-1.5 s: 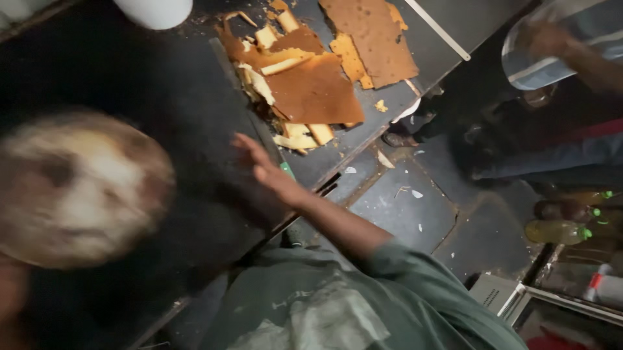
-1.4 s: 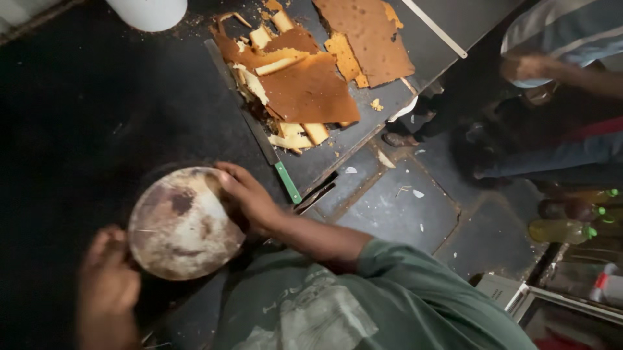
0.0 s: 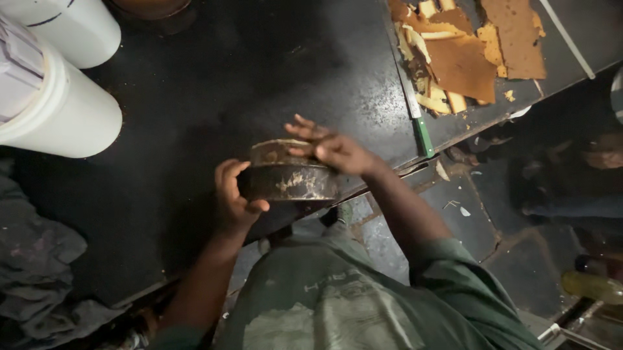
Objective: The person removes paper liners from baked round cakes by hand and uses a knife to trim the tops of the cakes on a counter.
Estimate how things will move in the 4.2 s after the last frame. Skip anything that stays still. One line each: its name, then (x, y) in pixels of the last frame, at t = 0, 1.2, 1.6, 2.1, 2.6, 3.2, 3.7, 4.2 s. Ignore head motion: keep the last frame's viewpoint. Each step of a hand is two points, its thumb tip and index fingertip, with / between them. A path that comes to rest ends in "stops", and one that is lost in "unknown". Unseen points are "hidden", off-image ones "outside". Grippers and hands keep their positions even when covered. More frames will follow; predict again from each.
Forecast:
round metal cake pan: (290, 182) (85, 210) stops
round metal cake pan with stuck crumbs: (151, 6) outside (55, 39) (199, 181) (235, 173) (231, 192) (220, 202) (3, 213)
round golden sponge cake: (284, 152) (292, 76) stops
round browned sponge cake: hidden outside (90, 22) (167, 82) (246, 144) (243, 164) (241, 155) (211, 73)
left hand: (267, 207)/(245, 161) (130, 299)/(77, 311) (156, 224)/(141, 214) (190, 182)/(183, 162) (242, 200)/(203, 162) (238, 213)/(210, 174) (238, 226)/(203, 187) (115, 237)/(52, 243)
right hand: (318, 151)/(295, 148) (95, 30)/(85, 10) (118, 70)/(114, 64) (275, 171)/(272, 143) (295, 195)/(302, 158) (270, 157)/(252, 156) (253, 146)/(232, 128) (243, 129)/(245, 121)

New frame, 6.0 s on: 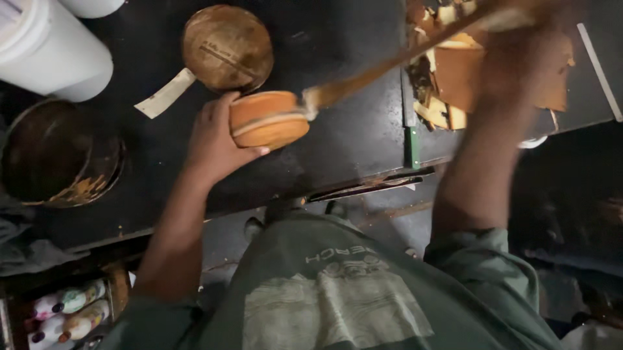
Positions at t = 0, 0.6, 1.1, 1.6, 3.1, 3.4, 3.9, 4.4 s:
round golden sponge cake: (270, 121) (269, 113) (338, 67) (265, 95) (254, 136) (259, 141) (239, 138) (239, 134)
newspaper liner strip: (399, 60) (356, 97) stops
short brown paper liner strip: hidden hidden hidden hidden (303, 93) (293, 105) (275, 126) (381, 58)
left hand: (267, 151)/(243, 93) (273, 145)/(240, 84) (338, 124)/(308, 60) (272, 132)/(222, 89) (257, 164)/(224, 127) (255, 167)/(221, 131) (247, 164)/(212, 120) (232, 171)/(185, 126)
right hand: (537, 12)/outside (302, 115)/(303, 112) (387, 56)/(380, 59) (380, 90)/(381, 77) (317, 104)/(315, 101) (300, 112)/(295, 116) (278, 137)/(271, 124) (443, 60)/(433, 59)

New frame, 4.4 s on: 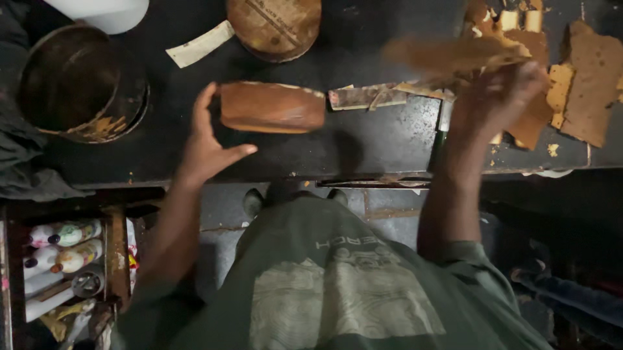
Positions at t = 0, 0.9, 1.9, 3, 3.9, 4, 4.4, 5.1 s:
round golden sponge cake: (272, 107) (296, 114) (257, 133) (279, 134) (251, 104) (291, 103) (355, 73) (303, 81)
short brown paper liner strip: (448, 54) (330, 54) stops
round newspaper base liner: hidden hidden (265, 133) (366, 82) stops
left hand: (253, 143)/(213, 85) (287, 137)/(265, 80) (243, 142)/(237, 123) (251, 150)/(245, 120) (221, 125)/(228, 105) (260, 121)/(266, 101) (307, 85)/(323, 79) (269, 102)/(278, 80)
right hand: (507, 69)/(495, 67) (381, 101)/(381, 101) (381, 83)/(380, 80) (364, 113)/(365, 102) (394, 114)/(410, 85) (367, 137)/(374, 94) (377, 99)/(416, 65) (355, 113)/(358, 111)

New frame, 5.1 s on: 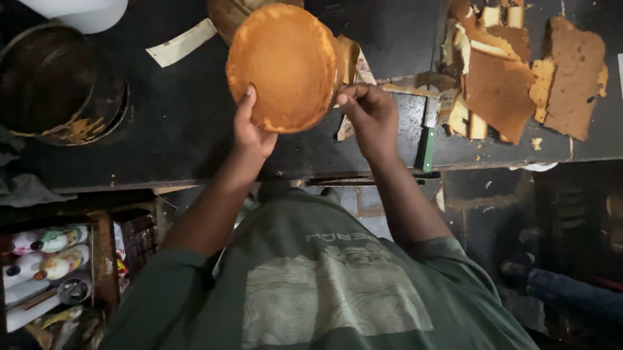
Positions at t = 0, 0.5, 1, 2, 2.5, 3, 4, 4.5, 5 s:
round golden sponge cake: (284, 68) (266, 59) (414, 38) outside stops
round browned sponge cake: (229, 15) (229, 15) (229, 15) (313, 71) (280, 90) (266, 89) (316, 89) (325, 88) (308, 89)
long newspaper liner strip with white end: (181, 43) (181, 43) (181, 43) (324, 111) (397, 71) (397, 69) (393, 59) stops
left hand: (250, 90)/(259, 68) (234, 85)/(241, 64) (281, 45)/(280, 45) (306, 133)/(289, 93) (263, 124)/(238, 65) (259, 119)/(224, 49) (327, 118)/(310, 39) (325, 115)/(309, 36) (307, 120)/(274, 39)
right hand: (338, 100)/(341, 98) (340, 191)/(334, 184) (421, 65)/(412, 48) (328, 104)/(334, 76) (432, 60)/(424, 54) (407, 74)/(419, 59) (321, 105)/(321, 97) (324, 104)/(325, 94) (314, 105)/(316, 94)

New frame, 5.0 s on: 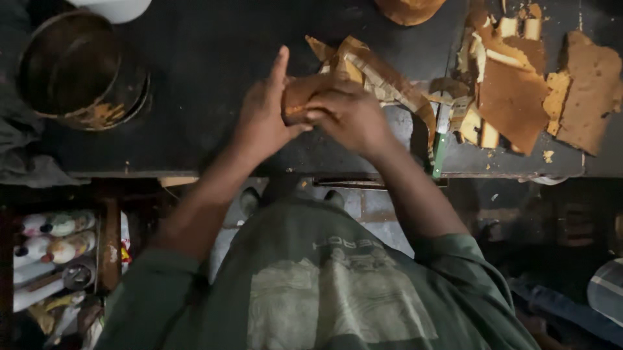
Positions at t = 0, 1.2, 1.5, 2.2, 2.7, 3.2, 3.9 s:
round browned sponge cake: (307, 97) (301, 114) (311, 118) (327, 125) (317, 127) (290, 127) (269, 129)
brown newspaper liner strip: hidden (330, 104) (341, 101) (346, 122) (358, 108) (371, 102) (366, 93)
left hand: (308, 127)/(277, 48) (297, 142)/(282, 89) (312, 147)/(299, 93) (321, 150)/(314, 103) (309, 155)/(296, 107) (276, 154)/(257, 99) (258, 152)/(240, 103)
right hand: (314, 113)/(316, 103) (337, 120)/(335, 107) (333, 126)/(335, 115) (347, 131)/(354, 123) (360, 110)/(374, 84) (394, 94)/(394, 89) (321, 123)/(314, 104)

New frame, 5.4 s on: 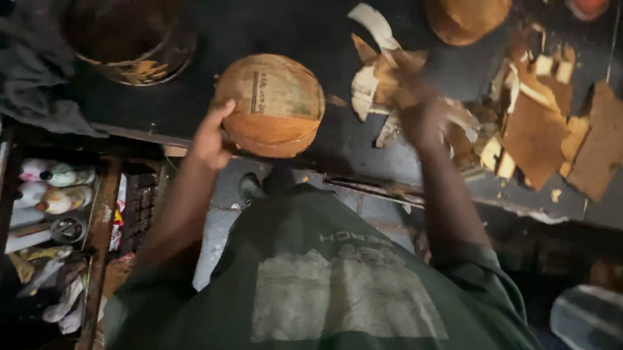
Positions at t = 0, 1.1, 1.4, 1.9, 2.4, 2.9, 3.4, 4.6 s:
round browned sponge cake: (270, 105) (279, 98) (270, 97) (282, 111) (297, 112) (308, 120) (306, 126) (308, 114)
browned printed base liner piece: (273, 89) (280, 81) (278, 81) (311, 95) (402, 72) stops
left hand: (225, 103)/(239, 97) (244, 91)/(246, 90) (253, 103)/(226, 87) (258, 113)/(248, 87) (280, 116)/(267, 84) (296, 129)/(280, 91) (290, 133)/(278, 90) (277, 106)/(290, 58)
right hand: (396, 89)/(403, 77) (343, 114)/(350, 107) (311, 140)/(310, 129) (350, 108)/(349, 105) (353, 120)/(354, 113) (300, 154)/(301, 150) (347, 102)/(351, 98) (353, 131)/(359, 126)

